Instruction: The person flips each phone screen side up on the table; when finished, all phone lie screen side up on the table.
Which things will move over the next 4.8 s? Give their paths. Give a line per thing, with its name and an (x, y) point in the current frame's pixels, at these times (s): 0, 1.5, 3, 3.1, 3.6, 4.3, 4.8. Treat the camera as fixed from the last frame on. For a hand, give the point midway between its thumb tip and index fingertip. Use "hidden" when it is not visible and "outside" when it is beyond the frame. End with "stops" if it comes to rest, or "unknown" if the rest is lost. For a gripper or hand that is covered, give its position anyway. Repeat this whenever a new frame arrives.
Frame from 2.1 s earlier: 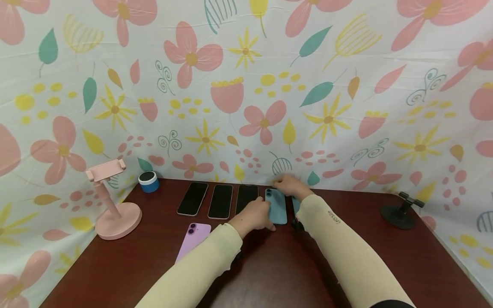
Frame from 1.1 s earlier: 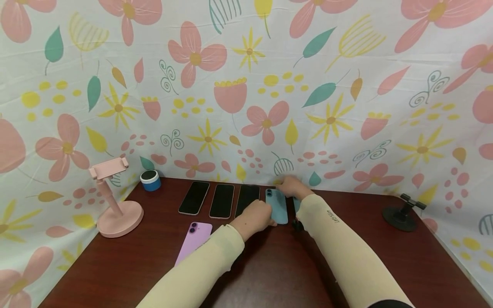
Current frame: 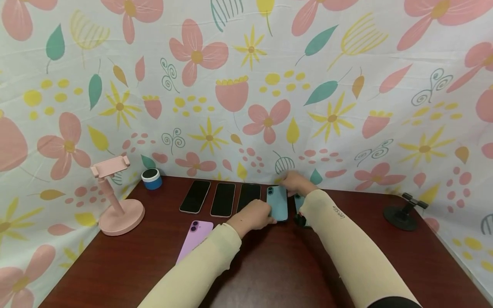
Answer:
left hand: (278, 223) (290, 211) (280, 201) (279, 200) (276, 200) (274, 208) (275, 213)

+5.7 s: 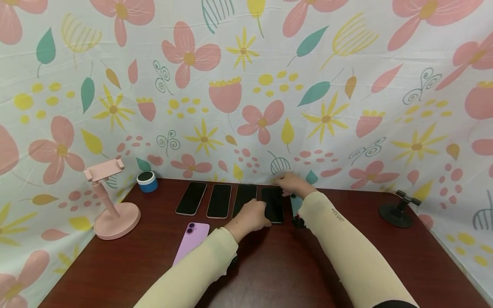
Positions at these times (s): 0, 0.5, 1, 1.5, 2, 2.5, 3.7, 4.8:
left hand: (276, 215) (293, 209) (310, 216) (311, 218) (309, 219) (309, 226) (309, 227) (316, 229)
right hand: (282, 182) (292, 177) (301, 178) (308, 181) (311, 186) (310, 187) (308, 185) (311, 188)

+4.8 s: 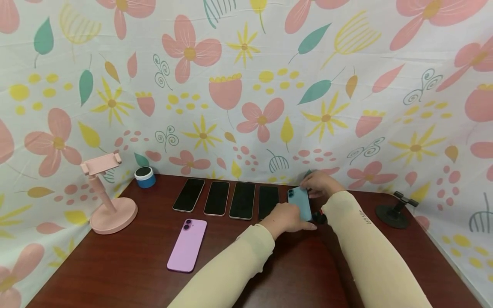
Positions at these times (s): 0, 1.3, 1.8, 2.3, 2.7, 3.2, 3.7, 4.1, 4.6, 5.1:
left hand: (313, 227) (309, 206) (306, 202) (303, 202) (300, 202) (295, 207) (297, 216) (298, 223) stops

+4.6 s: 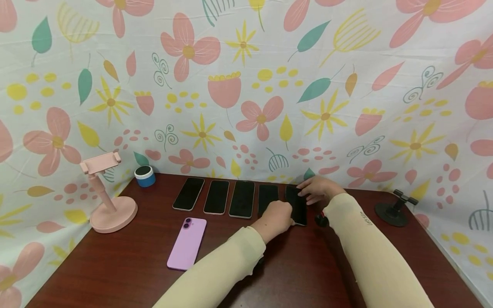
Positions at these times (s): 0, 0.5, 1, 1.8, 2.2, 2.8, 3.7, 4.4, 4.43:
left hand: (300, 223) (300, 223) (294, 202) (240, 194) (207, 204) (194, 239) (193, 259) stops
right hand: (306, 191) (305, 191) (306, 179) (253, 184) (224, 200) (208, 218) stops

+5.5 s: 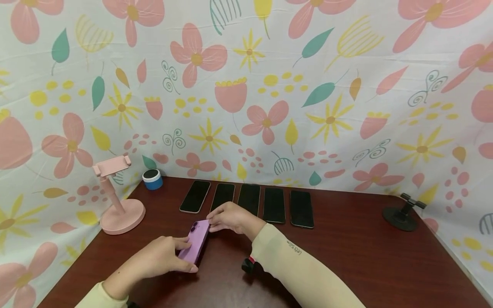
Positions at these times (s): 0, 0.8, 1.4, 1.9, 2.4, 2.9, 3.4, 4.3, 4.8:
left hand: (203, 256) (200, 253) (203, 243) (198, 242) (198, 241) (193, 240) (189, 242) (189, 249) (188, 251)

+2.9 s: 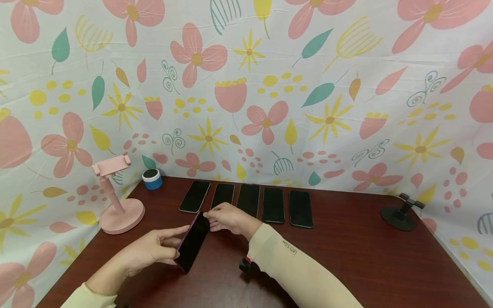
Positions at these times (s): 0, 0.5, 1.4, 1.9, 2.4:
left hand: (193, 240) (188, 242) (188, 248) stops

